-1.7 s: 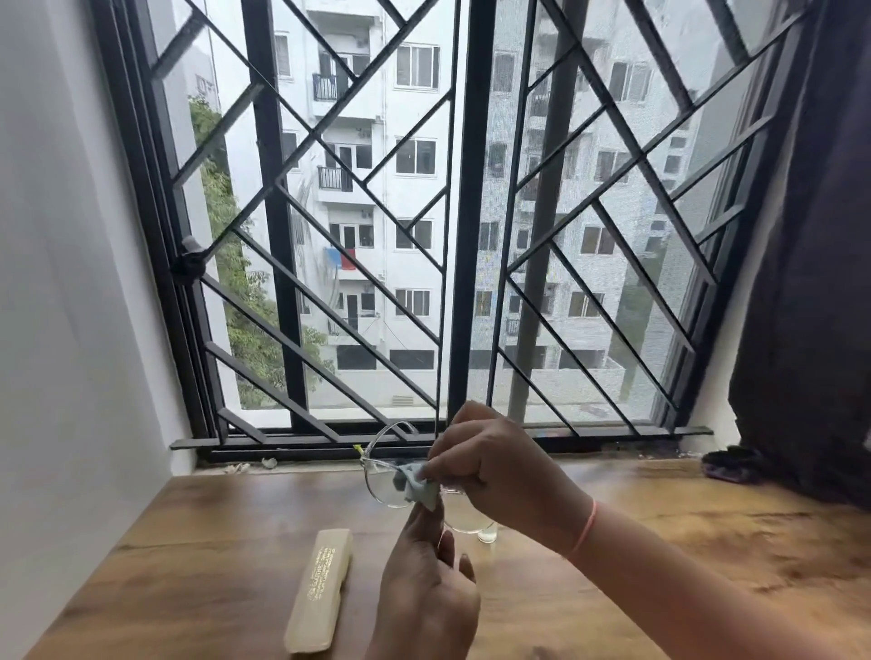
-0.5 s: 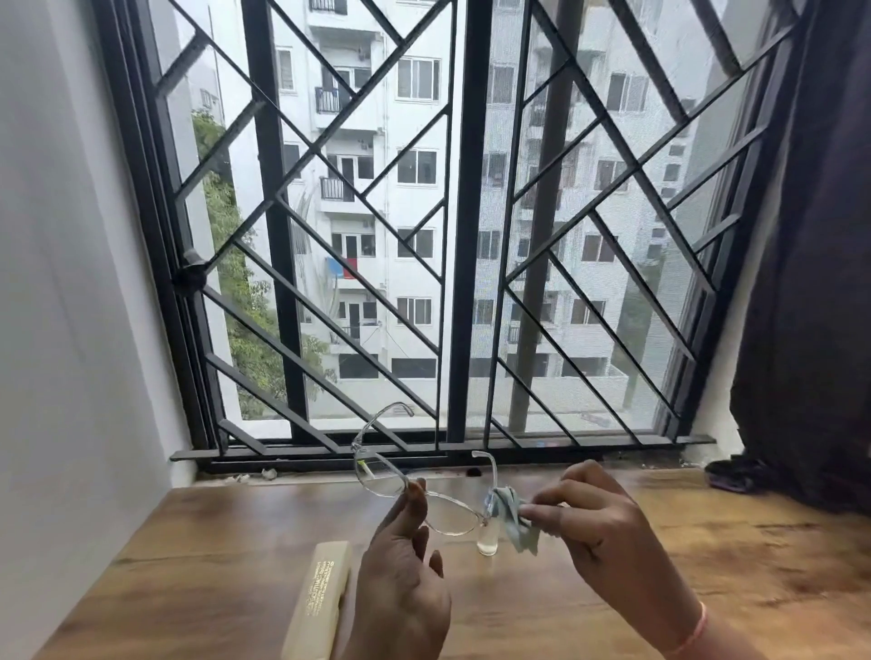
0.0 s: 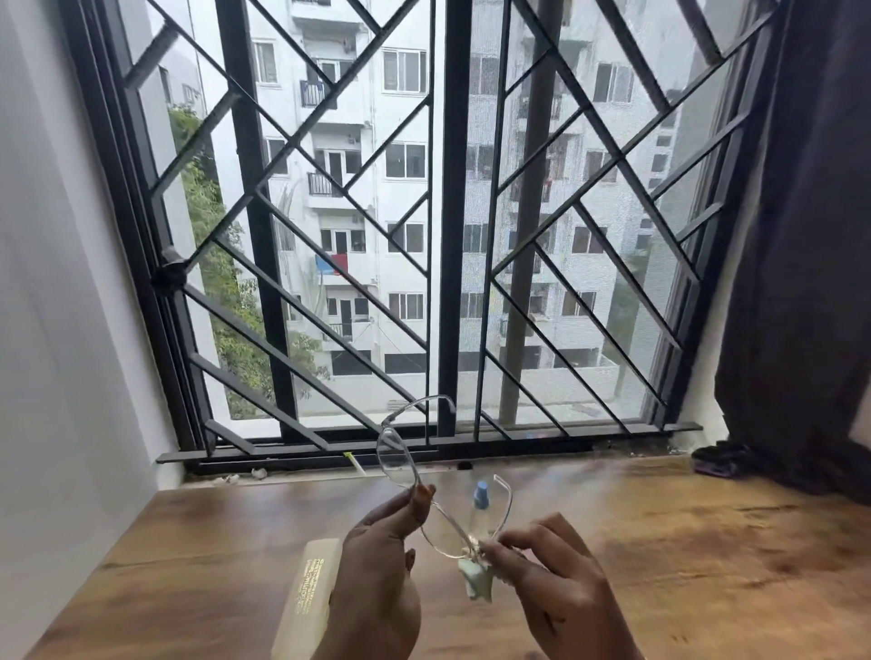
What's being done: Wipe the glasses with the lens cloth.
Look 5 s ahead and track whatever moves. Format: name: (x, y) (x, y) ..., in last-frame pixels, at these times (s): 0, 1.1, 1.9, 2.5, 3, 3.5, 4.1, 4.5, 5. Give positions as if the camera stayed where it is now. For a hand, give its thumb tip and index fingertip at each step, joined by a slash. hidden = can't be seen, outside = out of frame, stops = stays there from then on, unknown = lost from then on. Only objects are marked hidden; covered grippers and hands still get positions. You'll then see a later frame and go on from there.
clear-framed glasses: (426, 498) (416, 562) (439, 539) (456, 576) (452, 588) (474, 545) (463, 569) stops
pale green lens cloth: (476, 576) outside outside stops
left hand: (428, 491)/(427, 483) (405, 538)/(425, 528) (452, 543)/(458, 541) (453, 589)/(462, 592) (463, 597)/(451, 604) (427, 573)/(443, 554) (397, 568)/(405, 550) (403, 557)/(408, 543) (402, 560)/(408, 542)
right hand: (505, 551)/(487, 535) (499, 659)/outside (525, 548)/(522, 509) (502, 611)/(505, 583) (524, 583)/(507, 544) (549, 547)/(540, 539) (528, 564)/(521, 549) (527, 560)/(509, 536) (518, 580)/(508, 560)

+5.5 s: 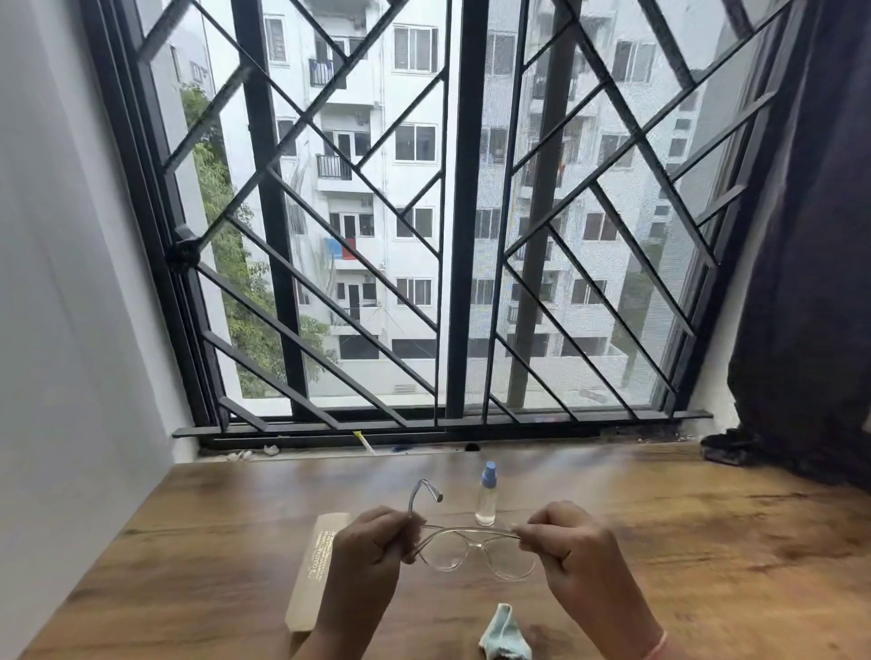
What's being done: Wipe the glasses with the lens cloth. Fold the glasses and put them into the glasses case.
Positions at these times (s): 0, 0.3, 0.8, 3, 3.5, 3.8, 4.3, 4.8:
clear-framed glasses: (475, 547) (471, 545) (472, 546) (434, 554) (446, 550) (447, 559) (438, 628) outside
beige glasses case: (314, 570) (314, 570) (314, 570) (314, 570) (322, 564) (326, 568) (406, 596) (411, 599)
left hand: (406, 527)/(422, 531) (392, 555)/(415, 541) (408, 545)/(421, 539) (441, 548)/(433, 556) (360, 600)/(286, 562) (343, 599)/(277, 552) (394, 637)/(344, 535) (388, 639)/(348, 539)
right hand: (537, 556)/(517, 547) (526, 547)/(510, 542) (535, 544)/(511, 533) (455, 552)/(457, 557) (464, 558)/(475, 564) (462, 573)/(474, 574) (464, 648)/(473, 638) outside

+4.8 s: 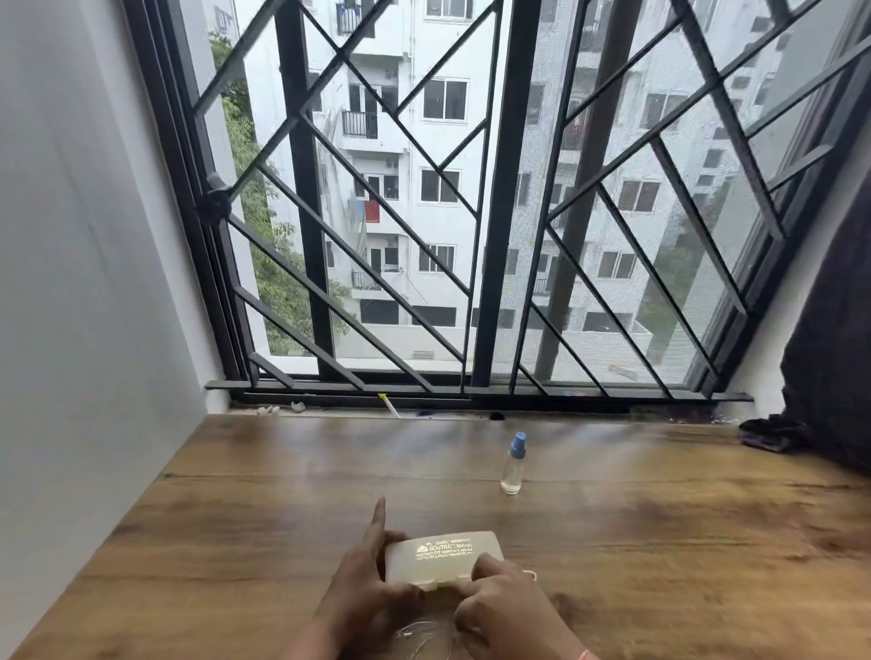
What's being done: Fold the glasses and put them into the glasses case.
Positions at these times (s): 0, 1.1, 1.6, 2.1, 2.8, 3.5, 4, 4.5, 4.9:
clear-framed glasses: (438, 636) (437, 625) (443, 577) (442, 542) (449, 529) (432, 566) (434, 568) (435, 567) (439, 555)
beige glasses case: (442, 562) (442, 561) (432, 565) (439, 563) (443, 557) (430, 556) (431, 557) (432, 556) (436, 544)
right hand: outside (454, 600)/(446, 584) (462, 549)/(458, 551) (464, 533)/(467, 547) (463, 516)/(465, 526) (454, 586)/(464, 590) (454, 585)/(467, 588) (450, 582)/(457, 582) (528, 570)/(525, 527)

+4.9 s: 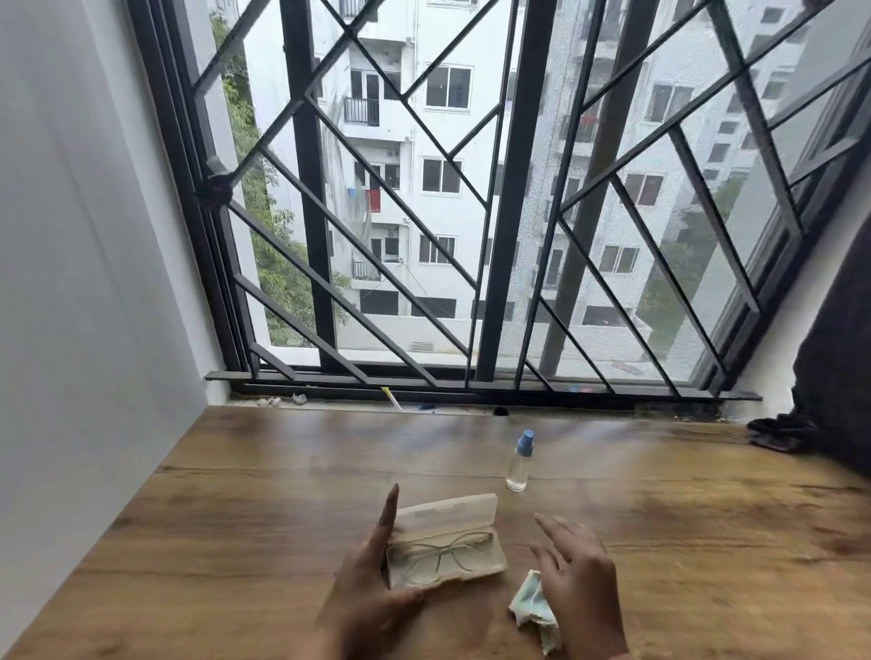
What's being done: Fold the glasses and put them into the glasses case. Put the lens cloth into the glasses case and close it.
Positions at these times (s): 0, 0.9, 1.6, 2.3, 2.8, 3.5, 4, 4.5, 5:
clear-framed glasses: (446, 555) (422, 533) (421, 532) (420, 532) (422, 531) (402, 536) stops
pale green lens cloth: (533, 607) (546, 611) (537, 610) (526, 569) (533, 568) (542, 554) (525, 545) (534, 540) (521, 538)
beige glasses case: (444, 544) (415, 519) (413, 519) (414, 519) (413, 518) (409, 507) stops
left hand: (438, 589)/(396, 487) (411, 569)/(330, 486) (412, 571)/(335, 488) (406, 570)/(335, 489) (426, 567)/(339, 486) (506, 552)/(493, 551) (480, 510)/(486, 525) (479, 530)/(486, 523) (465, 504)/(479, 509)
right hand: (535, 569)/(533, 527) (542, 598)/(546, 558) (527, 589)/(527, 587) (523, 540)/(519, 536) (523, 542)/(523, 536) (505, 528)/(508, 523) (515, 561)/(505, 537) (516, 562)/(515, 512) (505, 558)/(499, 529)

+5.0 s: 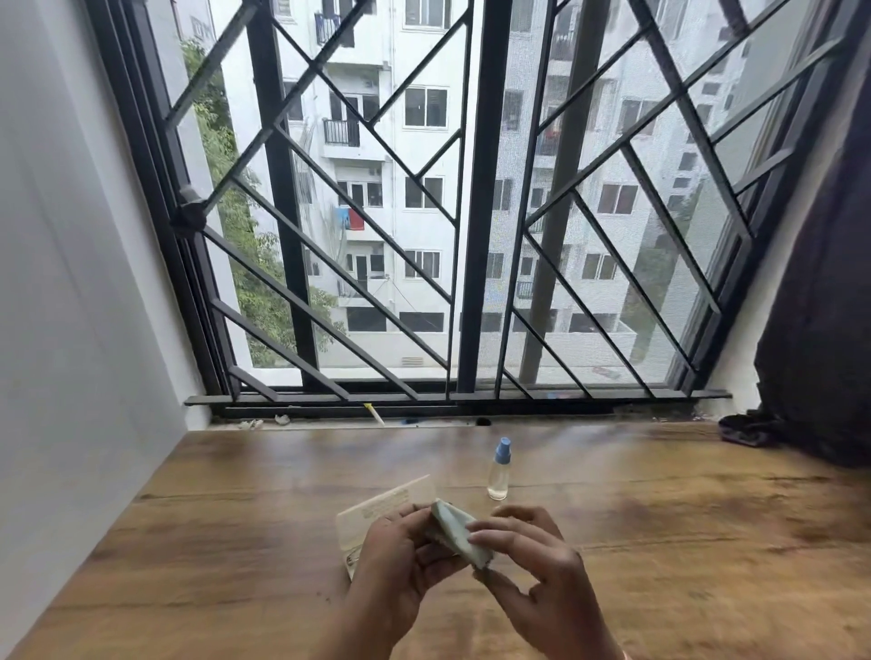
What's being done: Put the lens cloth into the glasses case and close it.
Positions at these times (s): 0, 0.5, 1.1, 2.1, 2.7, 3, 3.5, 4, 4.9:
pale green lens cloth: (461, 533) (464, 535) (463, 595) (389, 536) (390, 540) (388, 543) hidden hidden hidden
beige glasses case: (381, 517) (381, 517) (381, 517) (381, 517) (379, 520) (371, 527) (386, 533) (394, 536) (383, 543)
left hand: (440, 514)/(454, 518) (460, 547)/(457, 513) (449, 626)/(452, 574) (378, 548)/(371, 537) (379, 547)/(370, 535) (378, 540)/(364, 560) (336, 576)/(339, 565) (372, 553)/(361, 574) (382, 602)/(369, 627)
right hand: (479, 564)/(471, 536) (511, 557)/(476, 532) (488, 589)/(461, 586) (412, 523)/(401, 521) (397, 504)/(387, 477) (394, 529)/(397, 520) (405, 546)/(405, 549) (422, 528)/(435, 513) (396, 516)/(408, 494)

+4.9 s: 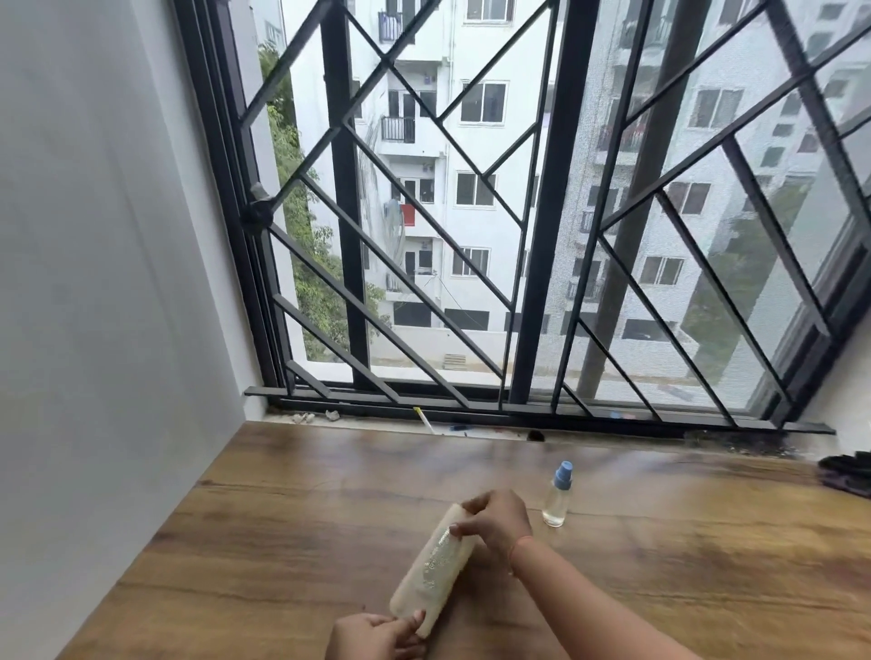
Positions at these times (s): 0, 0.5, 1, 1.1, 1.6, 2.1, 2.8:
beige glasses case: (435, 572) (394, 551) stops
small spray bottle with blue cap: (558, 495) (558, 495) (558, 495) (558, 495) (558, 495) (523, 495) (437, 498)
left hand: (427, 626)/(413, 652) (403, 602)/(389, 630) (410, 611)/(387, 645) (410, 608)/(385, 646) (408, 596)/(390, 630) (408, 602)/(390, 632) (411, 605)/(391, 634)
right hand: (444, 533)/(457, 510) (399, 509)/(407, 489) (427, 476)/(430, 454) (455, 462)/(459, 432) (544, 497)/(565, 458) (514, 499)/(525, 488) (427, 503)/(436, 485)

